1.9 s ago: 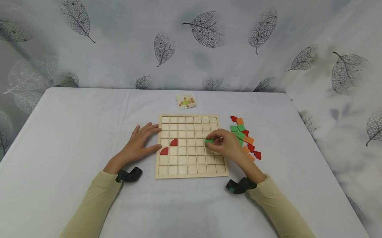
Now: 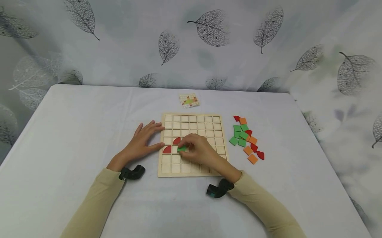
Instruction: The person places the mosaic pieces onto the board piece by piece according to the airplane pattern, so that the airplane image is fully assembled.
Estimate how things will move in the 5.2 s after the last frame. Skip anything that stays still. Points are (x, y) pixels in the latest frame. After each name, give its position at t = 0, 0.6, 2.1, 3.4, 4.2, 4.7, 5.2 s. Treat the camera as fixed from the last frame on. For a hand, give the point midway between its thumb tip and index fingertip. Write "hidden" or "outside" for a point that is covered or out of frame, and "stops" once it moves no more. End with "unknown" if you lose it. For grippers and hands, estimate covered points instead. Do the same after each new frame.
right hand: (181, 151) (178, 153) (187, 152) (208, 152) (219, 150) (226, 146) (233, 143)

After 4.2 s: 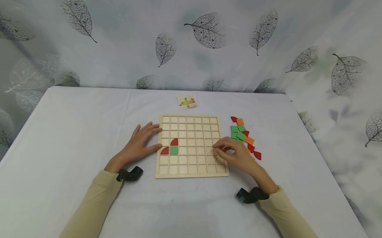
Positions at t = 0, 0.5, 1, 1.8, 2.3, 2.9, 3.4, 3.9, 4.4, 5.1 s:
green square tile: hidden hidden hidden (231, 143) (231, 143) (229, 143) (221, 145) (218, 145) (212, 145) (200, 145)
right hand: (216, 151) (224, 146) (230, 144) (231, 145) (231, 145) (230, 145) (223, 147) (219, 147) (213, 147) (201, 147)

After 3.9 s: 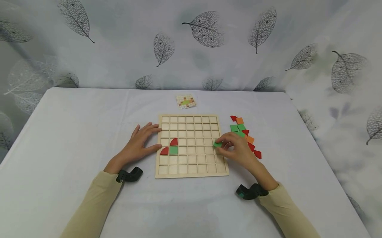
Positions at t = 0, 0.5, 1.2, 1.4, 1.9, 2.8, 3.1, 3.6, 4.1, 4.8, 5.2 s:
green square tile: (218, 145) (212, 145) (200, 145) (197, 145) (192, 145) (183, 142) stops
right hand: (218, 147) (213, 146) (201, 147) (198, 147) (193, 147) (185, 145) (184, 145) (186, 146) (190, 148) (203, 144) (214, 138)

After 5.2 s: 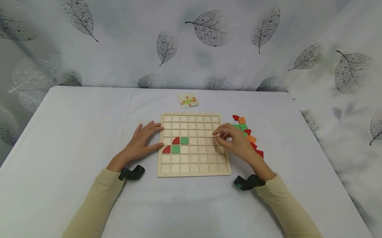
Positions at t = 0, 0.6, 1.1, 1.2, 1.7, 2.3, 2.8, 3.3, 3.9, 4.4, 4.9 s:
green square tile: (245, 134) hidden hidden hidden (243, 134) (243, 134) (242, 134) (240, 133) (238, 135) (234, 136) (226, 136)
right hand: (216, 137) (233, 132) (237, 134) (238, 134) (243, 135) (243, 135) (243, 135) (242, 134) (238, 135) (233, 136) (227, 137)

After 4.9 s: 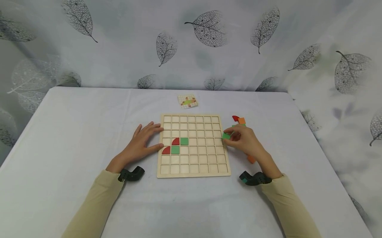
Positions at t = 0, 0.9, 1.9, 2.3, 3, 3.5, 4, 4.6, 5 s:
green square tile: (226, 137) (212, 143) (197, 149) (191, 150) (185, 150) stops
right hand: (226, 137) (212, 144) (196, 151) (190, 152) (187, 154) (187, 153) (191, 153) (198, 153) (205, 151)

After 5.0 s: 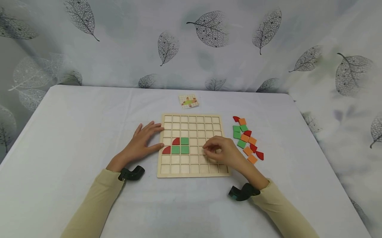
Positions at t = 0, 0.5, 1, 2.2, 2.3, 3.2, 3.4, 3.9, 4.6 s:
green square tile: (237, 135) (237, 135) (237, 135) (237, 135) (237, 136) (235, 137) (233, 137) (229, 138) (222, 141)
right hand: (206, 151) (212, 150) (221, 146) (237, 137) (237, 137) (235, 138) (234, 139) (230, 139) (223, 143)

